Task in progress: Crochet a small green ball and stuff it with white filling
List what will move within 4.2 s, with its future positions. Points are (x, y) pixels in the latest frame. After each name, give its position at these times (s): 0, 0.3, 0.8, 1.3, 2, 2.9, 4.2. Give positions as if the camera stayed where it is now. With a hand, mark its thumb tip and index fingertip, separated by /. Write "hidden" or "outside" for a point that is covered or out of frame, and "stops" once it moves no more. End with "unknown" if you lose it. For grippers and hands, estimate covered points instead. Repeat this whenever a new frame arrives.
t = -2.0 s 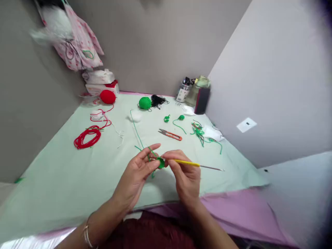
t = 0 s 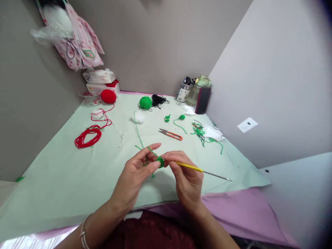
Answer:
yellow-handled crochet hook: (190, 167) (195, 166) (189, 154) (184, 197) (181, 186) (173, 188) (197, 165)
left hand: (162, 159)/(160, 144) (157, 154)/(161, 148) (160, 160)/(162, 149) (158, 158)/(154, 141) (158, 156)/(160, 145) (161, 158)/(161, 147) (159, 159)/(159, 150)
right hand: (169, 161)/(163, 159) (174, 161)/(167, 157) (179, 155)/(171, 156) (166, 174)/(157, 167) (168, 170)/(160, 163) (164, 167)/(157, 161) (179, 161)/(170, 162)

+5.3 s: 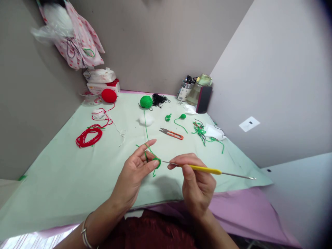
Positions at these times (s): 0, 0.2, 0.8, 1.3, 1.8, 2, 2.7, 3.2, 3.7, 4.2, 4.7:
yellow-handled crochet hook: (205, 169) (203, 169) (202, 172) (198, 176) (198, 167) (194, 172) (202, 170) (192, 182) (182, 183) (190, 162) (199, 168)
left hand: (161, 158)/(155, 140) (161, 160)/(160, 158) (161, 162)/(159, 162) (166, 162)/(163, 153) (166, 162)/(160, 143) (165, 162)/(156, 139) (161, 157)/(160, 144) (163, 158)/(164, 147) (164, 159)/(161, 146) (164, 161)/(161, 146) (159, 160)/(159, 151)
right hand: (186, 164)/(176, 164) (183, 164)/(173, 163) (180, 166)/(172, 165) (177, 166)/(169, 163) (177, 162)/(169, 163) (169, 166)/(165, 163) (180, 164)/(173, 162) (172, 168)/(164, 163) (166, 165)/(159, 162) (172, 158)/(166, 157) (179, 163)/(170, 161)

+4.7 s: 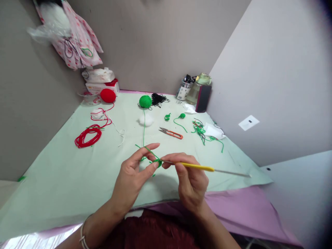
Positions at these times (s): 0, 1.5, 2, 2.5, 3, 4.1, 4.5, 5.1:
yellow-handled crochet hook: (198, 167) (190, 158) (197, 173) (197, 159) (193, 163) (213, 184) (189, 160) (198, 158)
small green crochet piece: (158, 163) (162, 162) (160, 162) (160, 161) (162, 163) (185, 211) (159, 162) (159, 161)
left hand: (158, 160)/(159, 151) (163, 161)/(161, 145) (160, 160)/(160, 155) (160, 157)/(160, 143) (161, 160)/(162, 146) (170, 199)/(199, 191) (161, 160)/(160, 146) (159, 157)/(158, 144)
right hand: (178, 162)/(169, 160) (175, 156)/(169, 155) (174, 166)/(166, 161) (180, 157)/(172, 158) (175, 158)/(168, 160) (197, 191)/(195, 199) (173, 158)/(168, 157) (181, 157)/(172, 158)

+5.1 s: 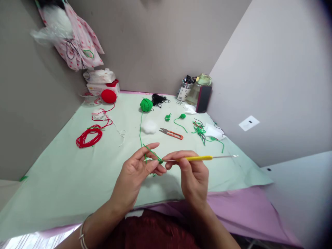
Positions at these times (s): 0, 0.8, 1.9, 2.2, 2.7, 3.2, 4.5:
yellow-handled crochet hook: (198, 158) (202, 167) (191, 155) (197, 156) (172, 196) (190, 162) (181, 153)
left hand: (160, 157)/(159, 145) (159, 155)/(160, 142) (163, 161)/(161, 148) (162, 160)/(162, 150) (161, 160)/(160, 145) (160, 160)/(161, 148) (163, 162)/(164, 149)
right hand: (181, 158)/(173, 158) (182, 162)/(174, 160) (179, 155)/(171, 156) (183, 156)/(174, 158) (163, 174)/(154, 168) (173, 157)/(166, 157) (176, 152)/(170, 156)

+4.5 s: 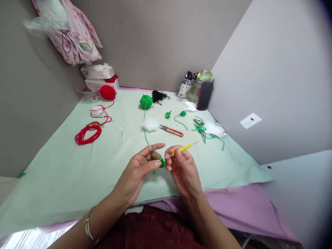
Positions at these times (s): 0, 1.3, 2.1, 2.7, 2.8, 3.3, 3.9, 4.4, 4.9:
yellow-handled crochet hook: (182, 150) (189, 151) (173, 190) (174, 182) (190, 167) (191, 153) (194, 174) (191, 155) (197, 156)
small green crochet piece: (162, 163) (161, 160) (160, 159) (156, 161) (157, 158) (160, 160) (159, 160) (161, 161) (155, 156)
left hand: (163, 160)/(164, 146) (161, 156)/(163, 148) (162, 158)/(160, 144) (162, 156)/(162, 144) (160, 155)/(163, 147) (160, 156)/(161, 145) (158, 160)/(159, 149) (160, 155)/(161, 143) (159, 154)/(160, 144)
right hand: (176, 149)/(170, 153) (181, 150)/(173, 154) (166, 170)/(157, 164) (165, 164)/(157, 160) (172, 160)/(165, 156) (178, 152)/(172, 153) (172, 166)/(163, 165) (176, 154)/(169, 155) (177, 155)/(170, 154)

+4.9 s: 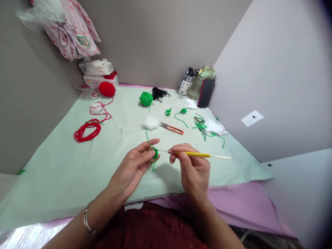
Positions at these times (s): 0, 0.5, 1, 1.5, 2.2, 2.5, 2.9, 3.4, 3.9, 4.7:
yellow-handled crochet hook: (197, 154) (191, 147) (198, 168) (180, 188) (193, 157) (178, 191) (213, 172) (197, 175) (172, 188) hidden
small green crochet piece: (155, 154) (160, 159) (159, 158) (159, 156) (163, 159) (156, 160) (159, 171) (157, 163) (137, 192) hidden
white filling tuft: (151, 122) (151, 122) (151, 122) (151, 122) (151, 122) (151, 122) (151, 122) (151, 122) (151, 122) (173, 81)
left hand: (158, 151)/(159, 142) (160, 154)/(161, 142) (158, 156)/(160, 146) (162, 156)/(157, 139) (162, 155)/(161, 141) (163, 156)/(161, 138) (164, 170)/(164, 145) (170, 171)/(157, 133) (138, 170)/(147, 158) unknown
right hand: (177, 152)/(170, 151) (180, 148)/(173, 151) (177, 162)/(166, 160) (167, 165)/(158, 159) (176, 154)/(170, 154) (164, 165)/(157, 160) (185, 164)/(176, 167) (163, 167)/(164, 164) (145, 191)/(142, 180) (171, 76)/(171, 74)

